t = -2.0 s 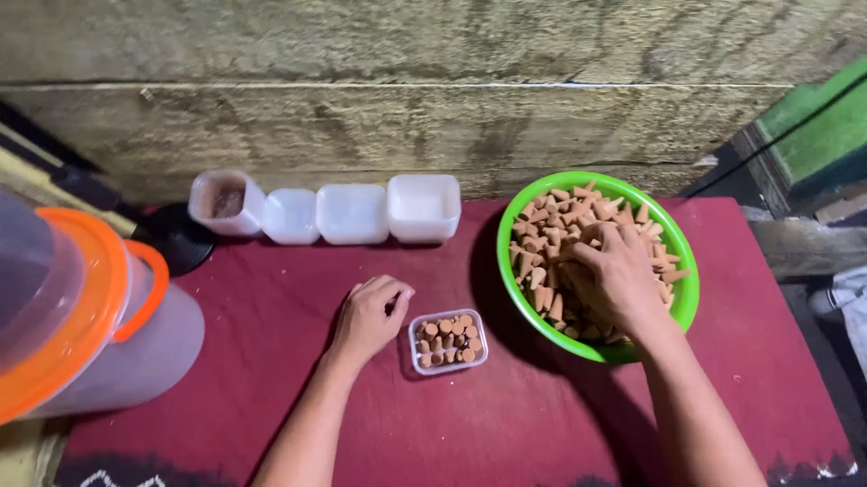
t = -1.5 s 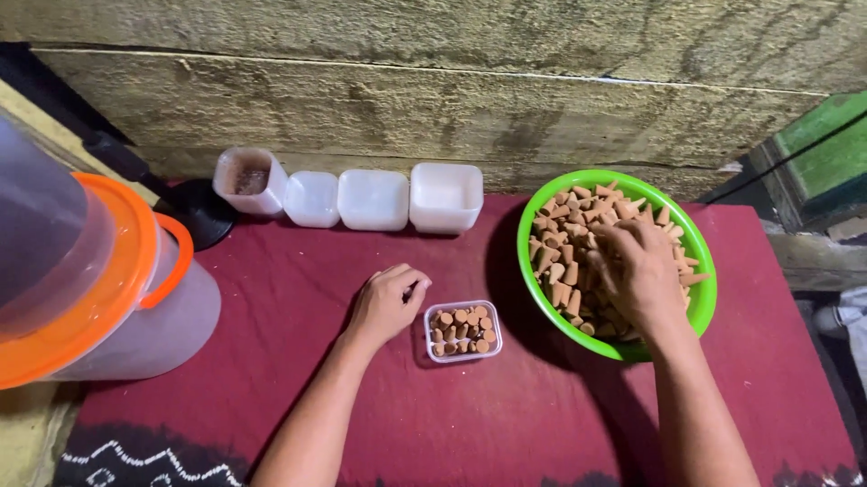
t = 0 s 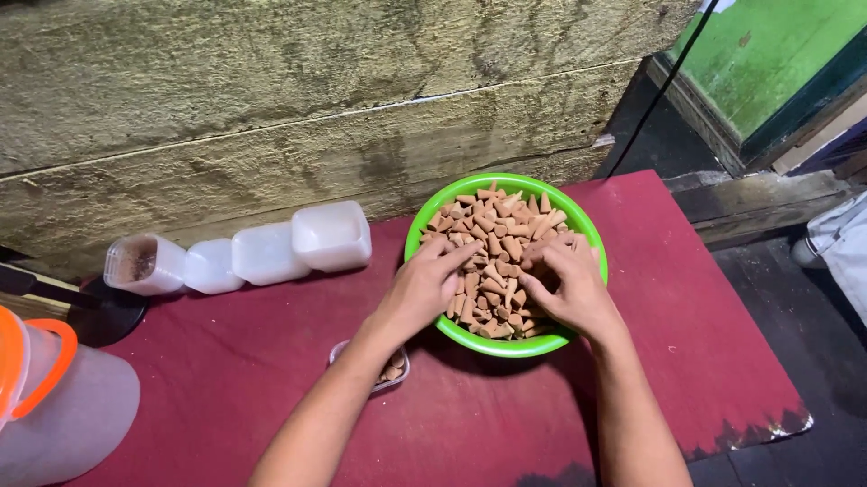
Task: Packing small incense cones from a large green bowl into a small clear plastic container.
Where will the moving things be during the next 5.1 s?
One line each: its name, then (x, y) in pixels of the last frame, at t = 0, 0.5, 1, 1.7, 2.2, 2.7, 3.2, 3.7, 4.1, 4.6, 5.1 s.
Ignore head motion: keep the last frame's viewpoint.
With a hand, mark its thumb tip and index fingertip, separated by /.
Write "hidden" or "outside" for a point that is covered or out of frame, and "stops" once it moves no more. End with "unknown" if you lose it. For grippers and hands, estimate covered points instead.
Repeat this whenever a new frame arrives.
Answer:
small brown incense cone: hidden (331, 316) (338, 364) hidden hidden hidden hidden hidden hidden hidden hidden
small brown incense cone: hidden (526, 271) (417, 357) hidden hidden hidden hidden hidden hidden hidden hidden
left hand: (453, 273)/(476, 254) (329, 332)/(334, 304) (338, 378)/(337, 362) (349, 380)/(342, 376) (350, 378)/(345, 380) (340, 378)/(344, 369) (324, 366)/(331, 369) (377, 354)/(382, 365) (464, 330)/(465, 317) (472, 312)/(471, 308) (408, 352)/(412, 333)
right hand: (523, 276)/(528, 266) (527, 279)/(523, 260) (419, 365)/(420, 355) (358, 378)/(365, 368) (362, 380)/(366, 369) (370, 373)/(364, 367) (400, 359)/(395, 353) (552, 274)/(554, 280) (548, 281)/(548, 283) (550, 284)/(549, 287) (458, 357)/(448, 337)

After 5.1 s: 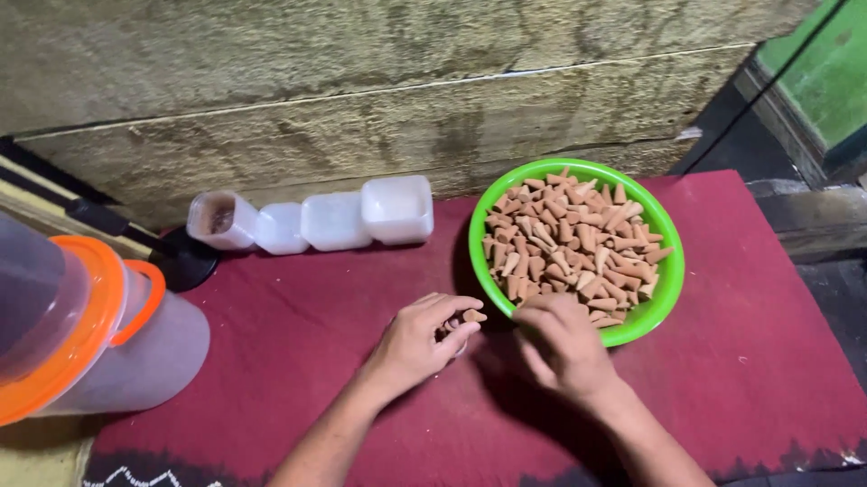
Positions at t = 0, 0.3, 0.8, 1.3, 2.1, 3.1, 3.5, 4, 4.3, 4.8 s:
small brown incense cone: (474, 317) (417, 320) (417, 320) hidden hidden hidden hidden hidden hidden hidden
left hand: (476, 326)/(482, 309) (442, 330)/(440, 294) (411, 351)/(420, 339) (410, 357)/(417, 346) (408, 356)/(416, 343) (396, 326)/(386, 338) (374, 302)/(390, 300) (514, 248)/(523, 235) (571, 224)/(572, 229) (578, 244)/(596, 237)
right hand: (522, 339)/(514, 317) (447, 333)/(434, 307) (443, 331)/(442, 313) (442, 339)/(439, 324) (430, 343)/(430, 341) (457, 347)/(454, 341) (580, 280)/(583, 296) (623, 247)/(623, 240) (631, 245)/(627, 239) (665, 248)/(649, 226)

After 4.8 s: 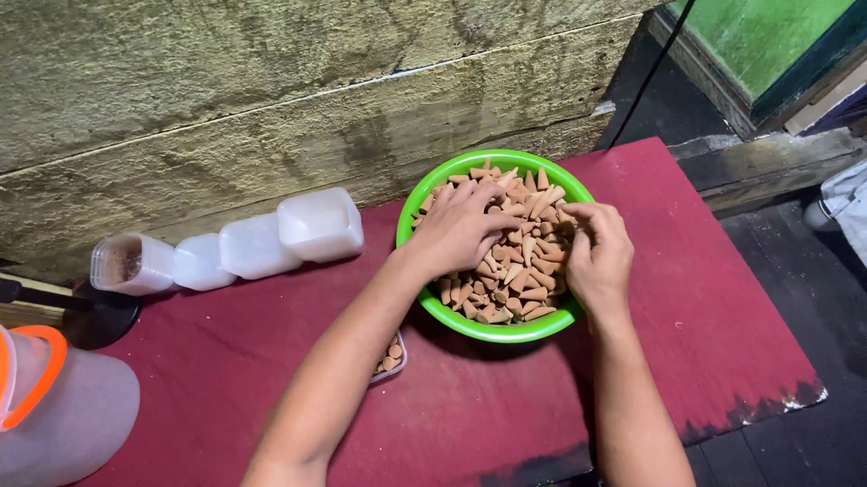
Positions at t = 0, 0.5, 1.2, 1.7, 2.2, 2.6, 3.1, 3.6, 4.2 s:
left hand: (499, 238)/(515, 228) (504, 238)/(502, 221) (482, 226)/(491, 216) (565, 250)/(561, 252) (563, 242)/(564, 233) (522, 222)/(528, 209) (558, 300)/(562, 283) (573, 264)/(568, 260) (397, 303)/(399, 286)
right hand: (584, 228)/(565, 209) (598, 225)/(588, 212) (566, 243)/(570, 236) (594, 220)/(597, 216) (593, 219)/(597, 215) (587, 222)/(591, 214) (594, 217)/(594, 210) stops

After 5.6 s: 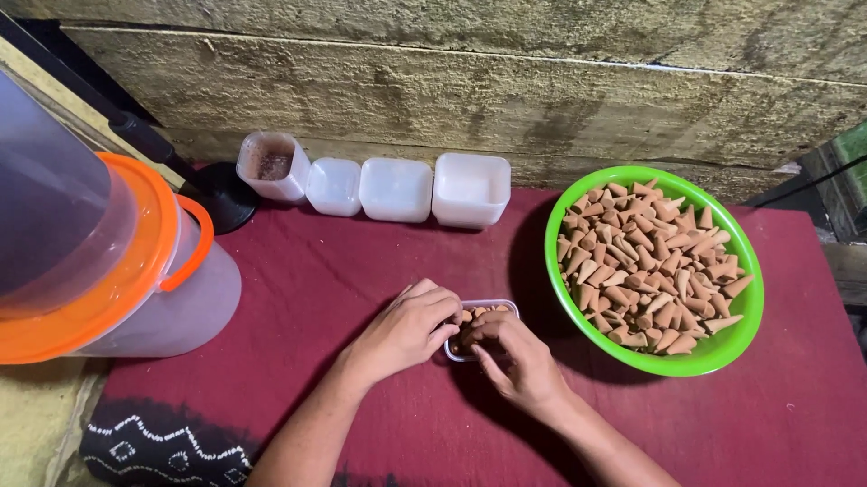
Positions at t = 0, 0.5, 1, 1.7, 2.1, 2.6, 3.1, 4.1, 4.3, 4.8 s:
left hand: (459, 328)/(453, 324) (453, 316)/(454, 314) (449, 312)/(454, 315) (452, 315)/(447, 319) (450, 317)/(448, 318) (450, 319)/(449, 314) (452, 332)/(453, 306) (620, 263)/(628, 245) (606, 266)/(619, 252) (609, 267)/(615, 254)
right hand: (471, 349)/(473, 338) (455, 350)/(458, 341) (456, 346)/(453, 340) (454, 342)/(455, 342) (454, 343)/(458, 345) (489, 336)/(482, 330) (660, 314)/(649, 310) (692, 303)/(700, 285) (692, 305)/(698, 288) (692, 304)/(694, 290)

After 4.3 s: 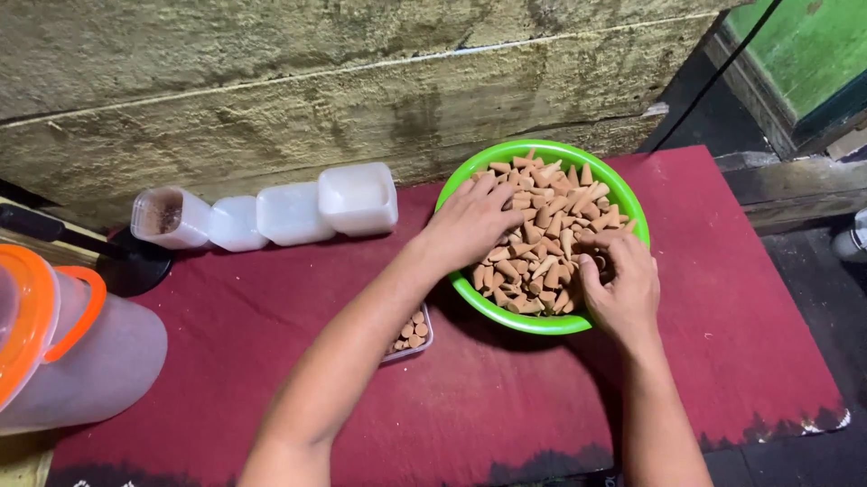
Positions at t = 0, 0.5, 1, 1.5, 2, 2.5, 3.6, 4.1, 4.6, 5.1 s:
slim pale tan incense cone: hidden hidden (460, 263) (387, 314) (352, 319) (349, 308) stops
left hand: (503, 239)/(509, 224) (507, 239)/(509, 226) (458, 274)/(461, 262) (381, 322)/(385, 312) (352, 314)/(352, 300) stops
right hand: (581, 258)/(582, 241) (582, 257)/(580, 244) (583, 270)/(572, 264) (394, 323)/(390, 301) (390, 321)/(382, 311) (383, 324)/(377, 317) (364, 350)/(361, 350) (364, 356)/(351, 350) (361, 362)/(369, 355) (378, 346)/(386, 346)

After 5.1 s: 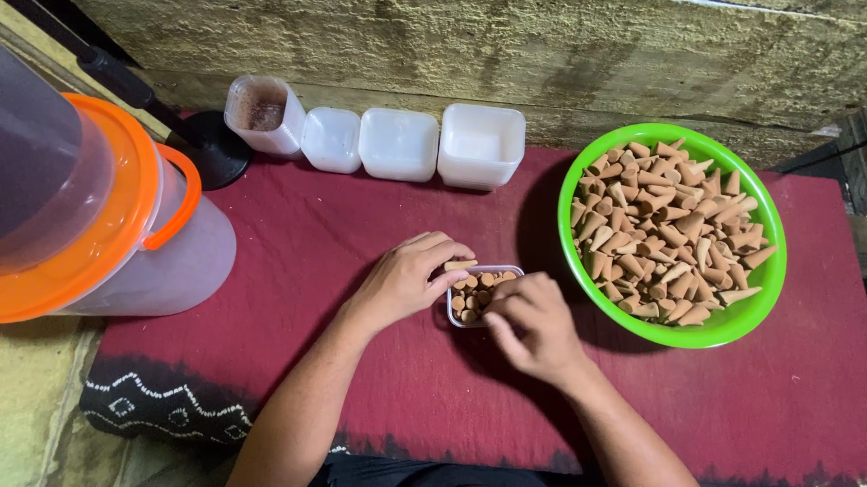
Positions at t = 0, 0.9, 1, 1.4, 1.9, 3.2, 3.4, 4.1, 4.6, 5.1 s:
slim pale tan incense cone: (461, 265) (505, 293) (503, 299) (500, 307) hidden hidden hidden hidden hidden hidden
left hand: (469, 276)/(470, 259) (490, 300)/(503, 285) (475, 299)/(482, 290) (466, 326)/(477, 314) (465, 327)/(473, 312) (467, 329)/(480, 314) (463, 303)/(451, 302) (529, 255)/(518, 265) (606, 254)/(611, 242) (565, 255)/(571, 246)
right hand: (487, 316)/(491, 317) (515, 296)/(518, 281) (511, 300)/(513, 284) (498, 315)/(500, 297) (472, 329)/(482, 316) (514, 303)/(503, 311) (522, 301)/(507, 310) (720, 276)/(725, 283) (707, 277)/(707, 270) (674, 300)/(671, 287)

